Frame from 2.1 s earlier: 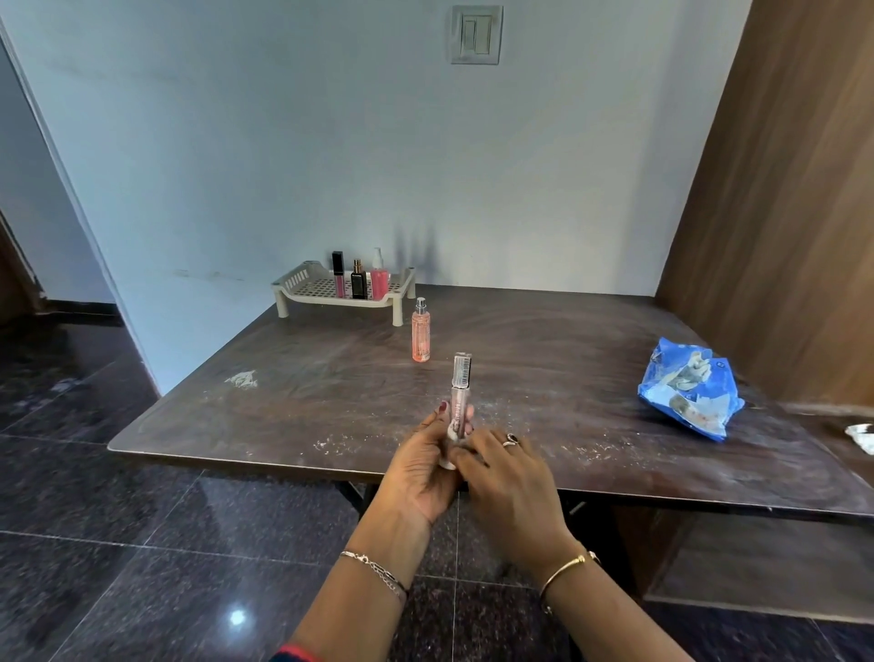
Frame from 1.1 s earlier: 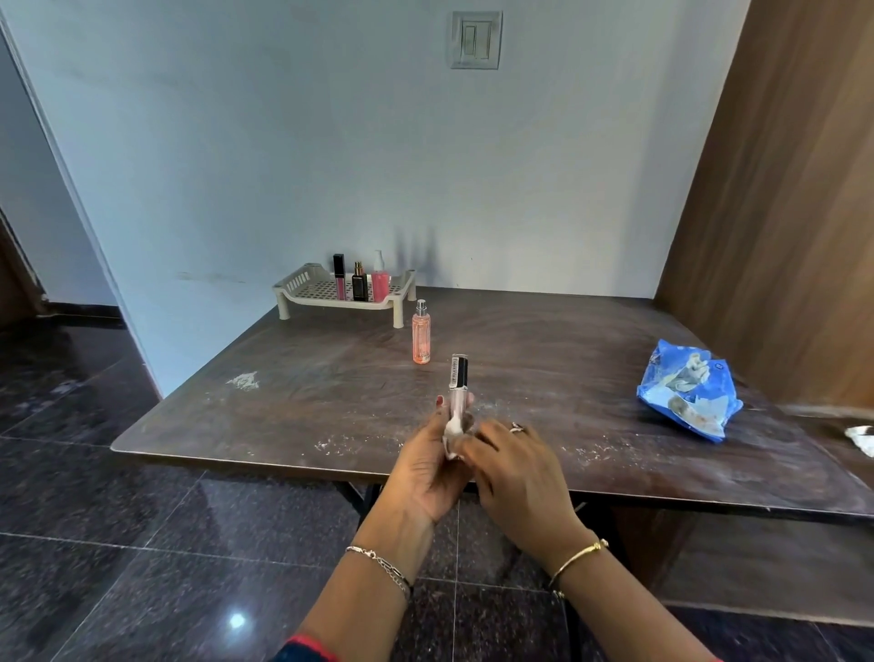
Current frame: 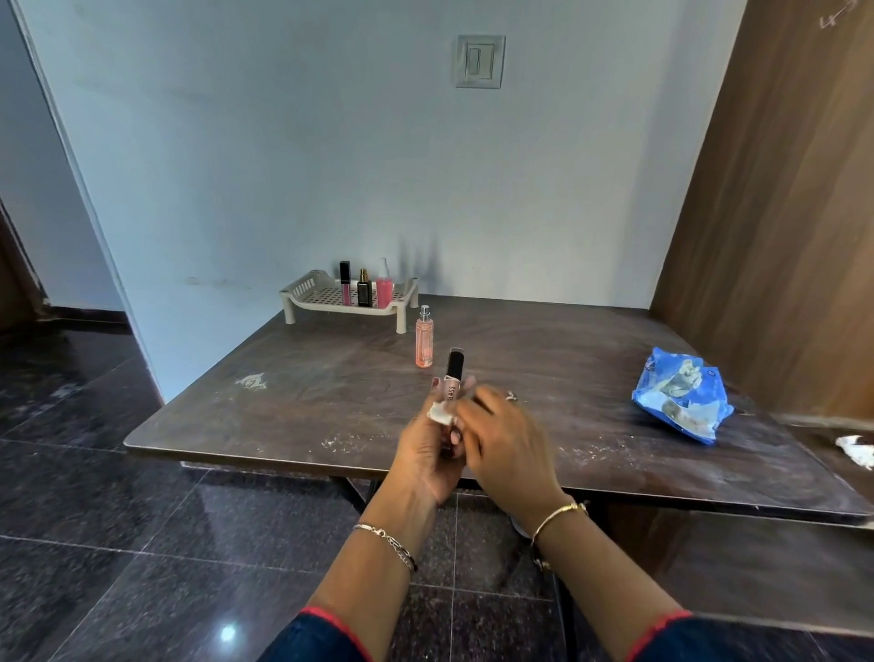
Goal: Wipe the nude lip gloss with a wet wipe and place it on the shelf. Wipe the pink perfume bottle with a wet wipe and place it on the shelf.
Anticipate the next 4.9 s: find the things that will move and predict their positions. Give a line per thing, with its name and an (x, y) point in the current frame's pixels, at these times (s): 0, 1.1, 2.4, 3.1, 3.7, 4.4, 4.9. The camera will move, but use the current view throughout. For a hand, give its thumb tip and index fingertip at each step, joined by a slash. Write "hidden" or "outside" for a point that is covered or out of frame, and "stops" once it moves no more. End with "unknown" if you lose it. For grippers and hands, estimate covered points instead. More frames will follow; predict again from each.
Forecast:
nude lip gloss with black cap: (451, 385) (370, 313) (329, 281) stops
peach-pink perfume bottle with silver sprayer: (425, 338) (425, 338) (425, 338) (425, 338) (435, 344) (508, 408) (508, 401)
crumpled white wet wipe: (441, 412) (418, 367) (365, 343) (392, 361) (470, 379) (511, 383) (503, 415)
left hand: (454, 382)/(473, 394) (375, 309)/(382, 323) (340, 279)/(330, 282) (398, 273)/(396, 272) (436, 305)/(437, 301) (526, 360)/(519, 361) (526, 362)/(516, 359)
right hand: (466, 421)/(453, 410) (423, 367)/(420, 357) (365, 341)/(364, 338) (394, 362)/(392, 353) (472, 378)/(474, 364) (524, 398)/(510, 379) (520, 436)/(507, 420)

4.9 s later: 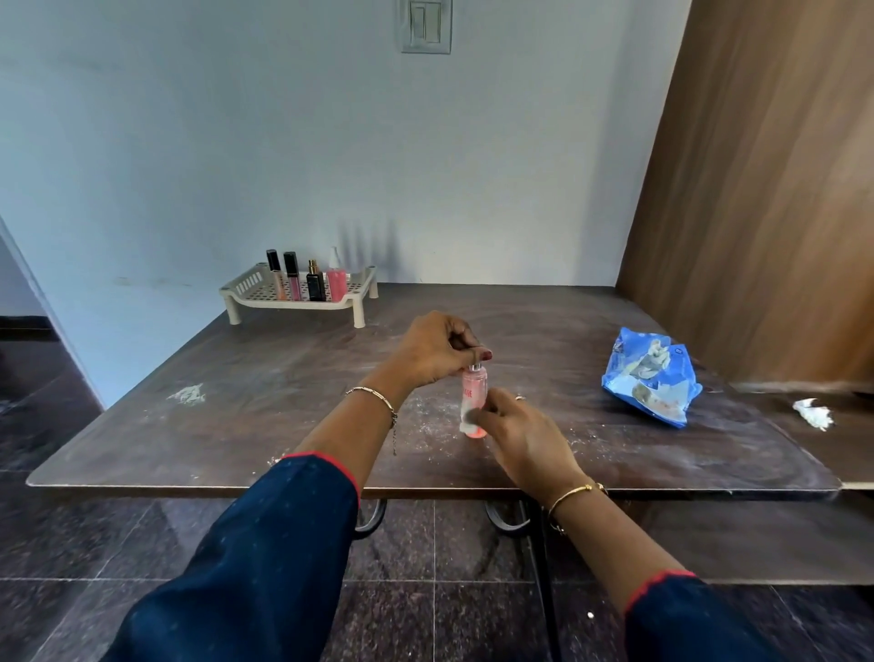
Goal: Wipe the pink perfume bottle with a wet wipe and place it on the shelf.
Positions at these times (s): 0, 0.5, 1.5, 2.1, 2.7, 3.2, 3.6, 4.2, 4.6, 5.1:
peach-pink perfume bottle with silver sprayer: (474, 397) (474, 396) (468, 402) (461, 406) (458, 406) (454, 401) (453, 397) (447, 397) stops
crumpled white wet wipe: (468, 415) (466, 416) (466, 375) (455, 384) (457, 380) (449, 421) (439, 429) (441, 434) (444, 415) (470, 385)
left hand: (489, 356)/(479, 353) (493, 356)/(483, 352) (475, 359)/(477, 352) (463, 361)/(457, 354) (462, 362)/(462, 359) (460, 362)/(463, 359) (468, 362)/(466, 358) (453, 370)/(454, 359) (453, 368)/(455, 360) (448, 374)/(446, 358)
right hand: (487, 436)/(473, 420) (485, 433)/(477, 430) (488, 388)/(471, 378) (471, 391)/(467, 390) (471, 381)/(464, 377) (467, 412)/(468, 413) (457, 434)/(456, 431) (461, 428)/(451, 430) (470, 399)/(448, 405) (498, 389)/(483, 391)

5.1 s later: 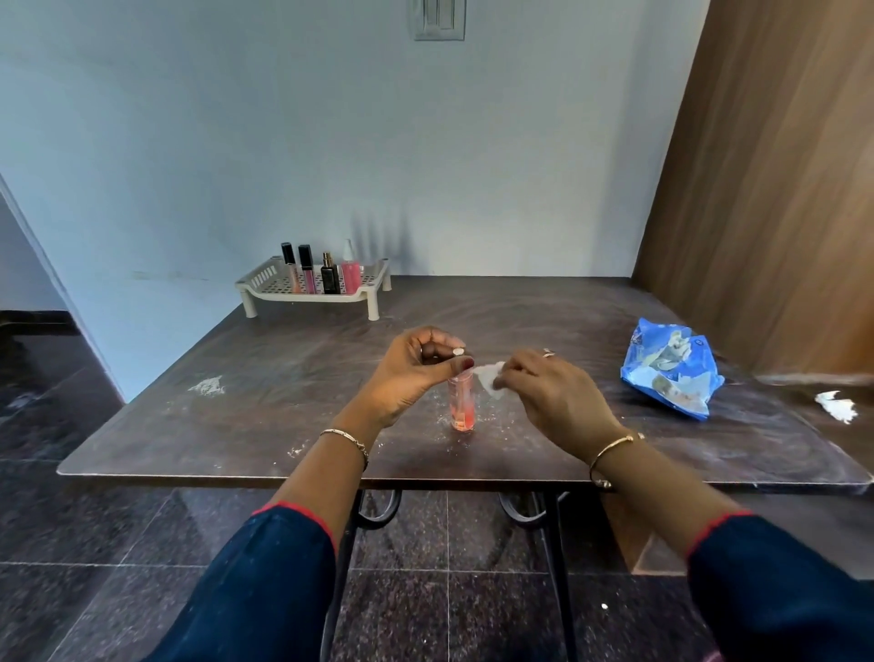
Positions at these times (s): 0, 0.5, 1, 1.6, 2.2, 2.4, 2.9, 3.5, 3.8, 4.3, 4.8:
peach-pink perfume bottle with silver sprayer: (462, 393) (456, 391) (445, 380) (448, 391) (438, 395) (433, 393) (425, 390) (419, 353) (424, 358) (427, 379) (434, 368)
crumpled white wet wipe: (489, 377) (450, 356) (445, 398) (452, 371) (441, 379) (449, 405) (462, 419) (436, 406) (469, 352) (439, 343) (458, 332)
left hand: (467, 366)/(464, 350) (445, 351)/(446, 344) (439, 344)/(438, 339) (446, 349)/(448, 340) (430, 362)/(436, 345) (426, 363)/(432, 347) (408, 356)/(412, 343) (437, 369)/(429, 344) (443, 375)/(436, 356) (447, 389)/(438, 369) (449, 376)/(433, 348)
right hand: (517, 380)/(502, 383) (456, 369)/(456, 360) (455, 399)/(454, 408) (449, 380)/(455, 380) (432, 389)/(446, 376) (440, 418)/(456, 406) (456, 427)/(463, 417) (431, 404)/(440, 401) (470, 343)/(491, 343) (453, 375)/(433, 350) (464, 334)/(457, 316)

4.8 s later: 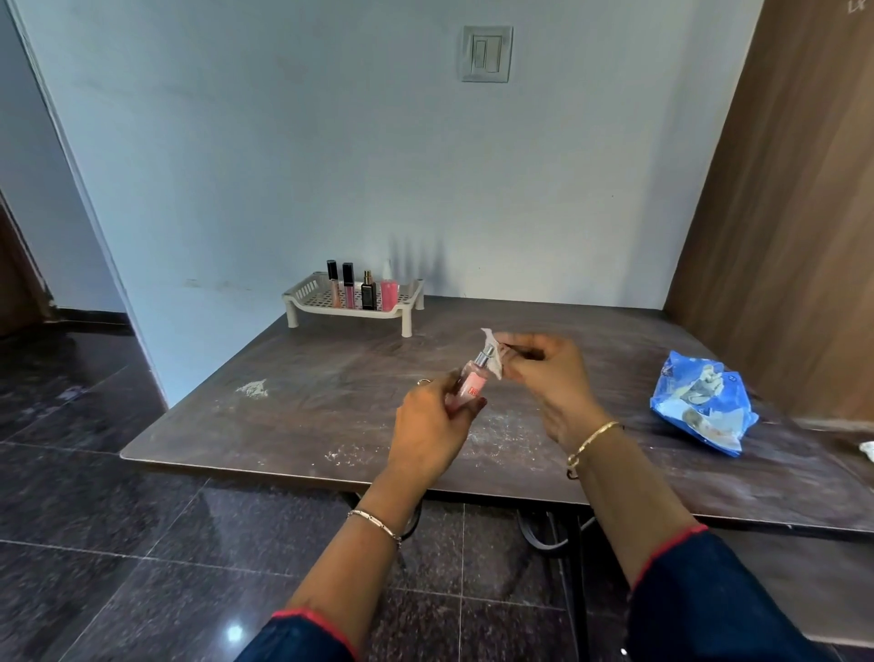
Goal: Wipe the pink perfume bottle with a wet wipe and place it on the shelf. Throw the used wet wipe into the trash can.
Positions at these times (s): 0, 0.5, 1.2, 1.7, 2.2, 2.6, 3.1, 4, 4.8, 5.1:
peach-pink perfume bottle with silver sprayer: (470, 385) (470, 389) (329, 342) (291, 270) (311, 278) (314, 281) (312, 274) (312, 274) hidden hidden
crumpled white wet wipe: (492, 352) (478, 346) (393, 391) (393, 391) (393, 391) (393, 391) (393, 391) (457, 363) outside outside
left hand: (482, 394)/(468, 366) (485, 403)/(477, 395) (347, 346)/(337, 336) (303, 272)/(285, 265) (323, 282)/(306, 272) (326, 287)/(305, 276) (340, 302)/(329, 291) (439, 365)/(440, 362) outside outside
right hand: (498, 354)/(493, 337) (500, 358)/(480, 338) (392, 357)/(390, 362) (377, 293)/(374, 306) (396, 295)/(395, 301) (392, 295)/(391, 304) (375, 332)/(379, 331) (450, 355)/(463, 347) outside outside

